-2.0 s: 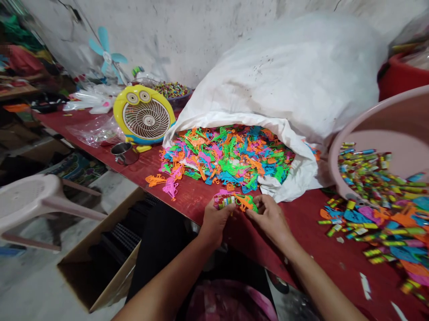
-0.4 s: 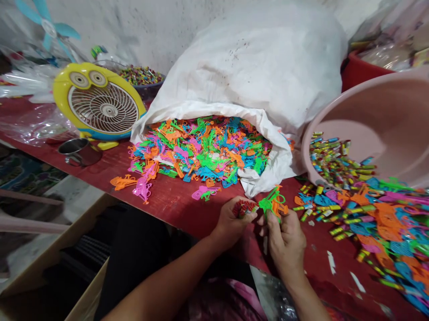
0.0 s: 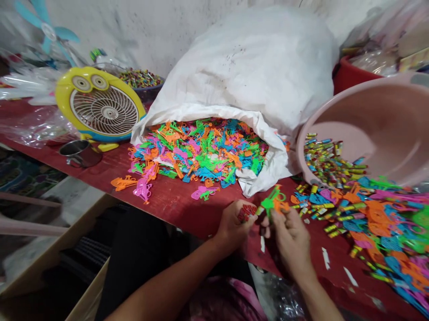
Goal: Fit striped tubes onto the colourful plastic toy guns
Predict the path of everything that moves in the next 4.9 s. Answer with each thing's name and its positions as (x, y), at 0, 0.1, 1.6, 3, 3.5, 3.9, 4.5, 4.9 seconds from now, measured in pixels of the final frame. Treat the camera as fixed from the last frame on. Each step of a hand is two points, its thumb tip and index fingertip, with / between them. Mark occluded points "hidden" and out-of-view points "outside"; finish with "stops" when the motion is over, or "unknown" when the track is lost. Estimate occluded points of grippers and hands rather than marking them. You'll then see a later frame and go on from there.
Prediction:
bunch of striped tubes: (246, 212) (235, 208) (242, 207) (242, 210) (225, 197) (224, 199) (231, 197) (240, 205)
green and orange toy guns: (275, 202) (313, 202) (304, 210) stops
pink and green toy guns: (204, 193) (204, 193) (276, 211) hidden (345, 222) stops
green and blue toy guns: hidden hidden hidden hidden hidden (262, 166) (250, 194) (268, 203)
left hand: (259, 216)/(257, 213) (243, 209)/(243, 207) (259, 212)/(252, 206) (253, 212)/(251, 208) (239, 194)/(236, 193) (241, 195)/(238, 191) (247, 201)/(240, 201) (259, 208)/(253, 204)
right hand: (275, 210)/(274, 216) (312, 207)/(312, 217) (265, 211)/(264, 214) unknown

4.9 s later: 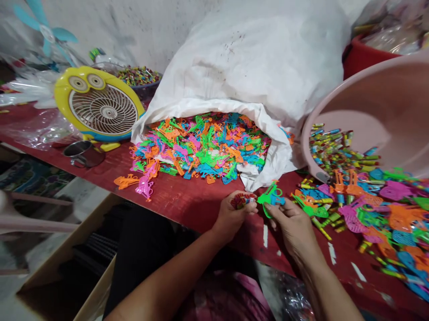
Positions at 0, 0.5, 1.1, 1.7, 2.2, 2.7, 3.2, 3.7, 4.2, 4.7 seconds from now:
bunch of striped tubes: (240, 201) (243, 203) (246, 206) (233, 195) (214, 188) (213, 186) (213, 189) (226, 194) (224, 195) (230, 196)
green and blue toy guns: (270, 198) (275, 197) (276, 202) (366, 199) hidden hidden hidden hidden hidden hidden
blue and green toy guns: hidden hidden hidden hidden (232, 171) (230, 181) (237, 186) (247, 194) (256, 189) (240, 200)
left hand: (259, 204)/(254, 199) (263, 208)/(257, 203) (264, 211)/(259, 207) (249, 198)/(244, 192) (228, 188)/(223, 188) (226, 183)/(221, 184) (227, 187)/(222, 188) (242, 195)/(236, 196) (240, 194)/(234, 195) (241, 198)/(235, 200)
right hand: (267, 204)/(268, 208) (271, 204)/(271, 210) (272, 209)/(269, 215) (365, 203)/(368, 209) (238, 173)/(240, 174) (238, 185)/(239, 179) (240, 184)/(242, 184) (244, 201)/(242, 204) (252, 203)/(251, 193) (245, 210)/(240, 194)

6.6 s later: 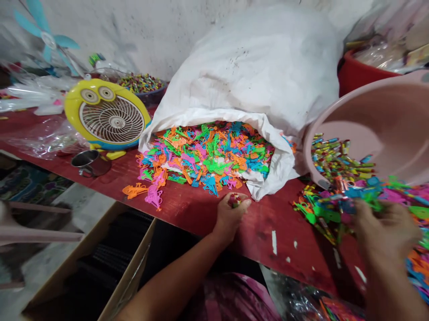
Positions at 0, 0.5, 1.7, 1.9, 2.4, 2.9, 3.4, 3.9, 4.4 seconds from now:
bunch of striped tubes: (235, 201) (231, 198) (244, 205) (244, 206) (246, 210) (238, 201) (225, 198) (228, 201) (229, 200)
blue and green toy guns: (362, 194) (349, 197) stops
orange toy guns: hidden hidden (270, 201) (271, 200) (268, 201) (369, 196) hidden hidden hidden
left hand: (250, 201)/(244, 199) (245, 199)/(240, 195) (258, 207)/(253, 201) (259, 207)/(254, 202) (260, 210)/(257, 206) (255, 201)/(249, 200) (241, 203)/(237, 198) (239, 198)/(238, 194) (241, 197)/(239, 197)
right hand: (349, 197)/(350, 204) (250, 169)/(250, 161) (266, 209)/(265, 207) (267, 208)/(267, 206) (266, 211)/(264, 207) (358, 198)/(351, 203) (267, 184)/(262, 179) (246, 173)/(246, 170) (243, 172)/(245, 172)

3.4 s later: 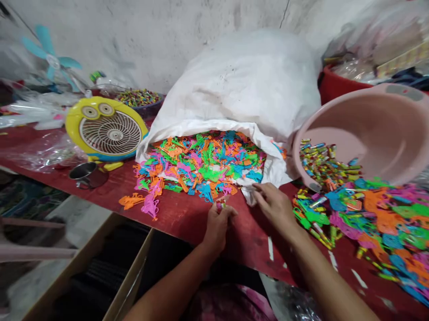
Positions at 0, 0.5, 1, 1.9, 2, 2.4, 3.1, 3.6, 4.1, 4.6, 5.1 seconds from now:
bunch of striped tubes: (221, 204) (223, 207) (224, 206) (237, 208) (239, 210) (244, 213) (245, 215) (246, 216) (251, 221) (235, 216) (230, 209)
green and orange toy guns: hidden hidden (237, 178) (253, 208) (257, 211) (271, 205) (268, 214) (266, 215) (270, 214) (381, 193) hidden
left hand: (235, 208)/(232, 204) (233, 203)/(233, 200) (236, 203)/(234, 203) (251, 210)/(248, 213) (253, 212)/(250, 214) (257, 215)/(256, 209) (258, 218)/(252, 214) (257, 219)/(254, 217) (258, 222)/(259, 219) (247, 212)/(249, 204) (239, 205)/(240, 204)
right hand: (260, 189)/(256, 184) (241, 179)/(241, 176) (238, 179)/(240, 178) (265, 215)/(258, 217) (267, 215)/(258, 221) (274, 215)/(275, 205) (265, 222)/(264, 222) (264, 226)/(263, 229) (265, 220)/(263, 222) (381, 195)/(393, 203) (241, 184)/(240, 178)

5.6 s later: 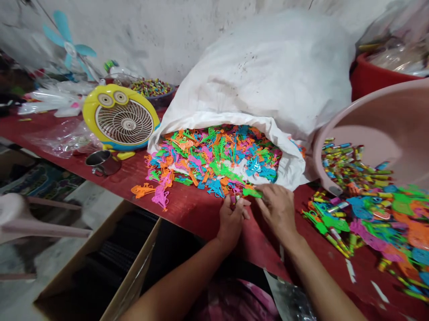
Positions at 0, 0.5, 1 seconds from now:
bunch of striped tubes: (233, 202) (245, 203) (250, 211)
green and orange toy guns: (251, 191) (259, 205) (268, 215)
left hand: (245, 198)/(242, 202) (257, 204)/(254, 204) (262, 212)/(262, 207)
right hand: (257, 196)/(253, 191) (262, 212)/(266, 209) (271, 220)/(269, 217)

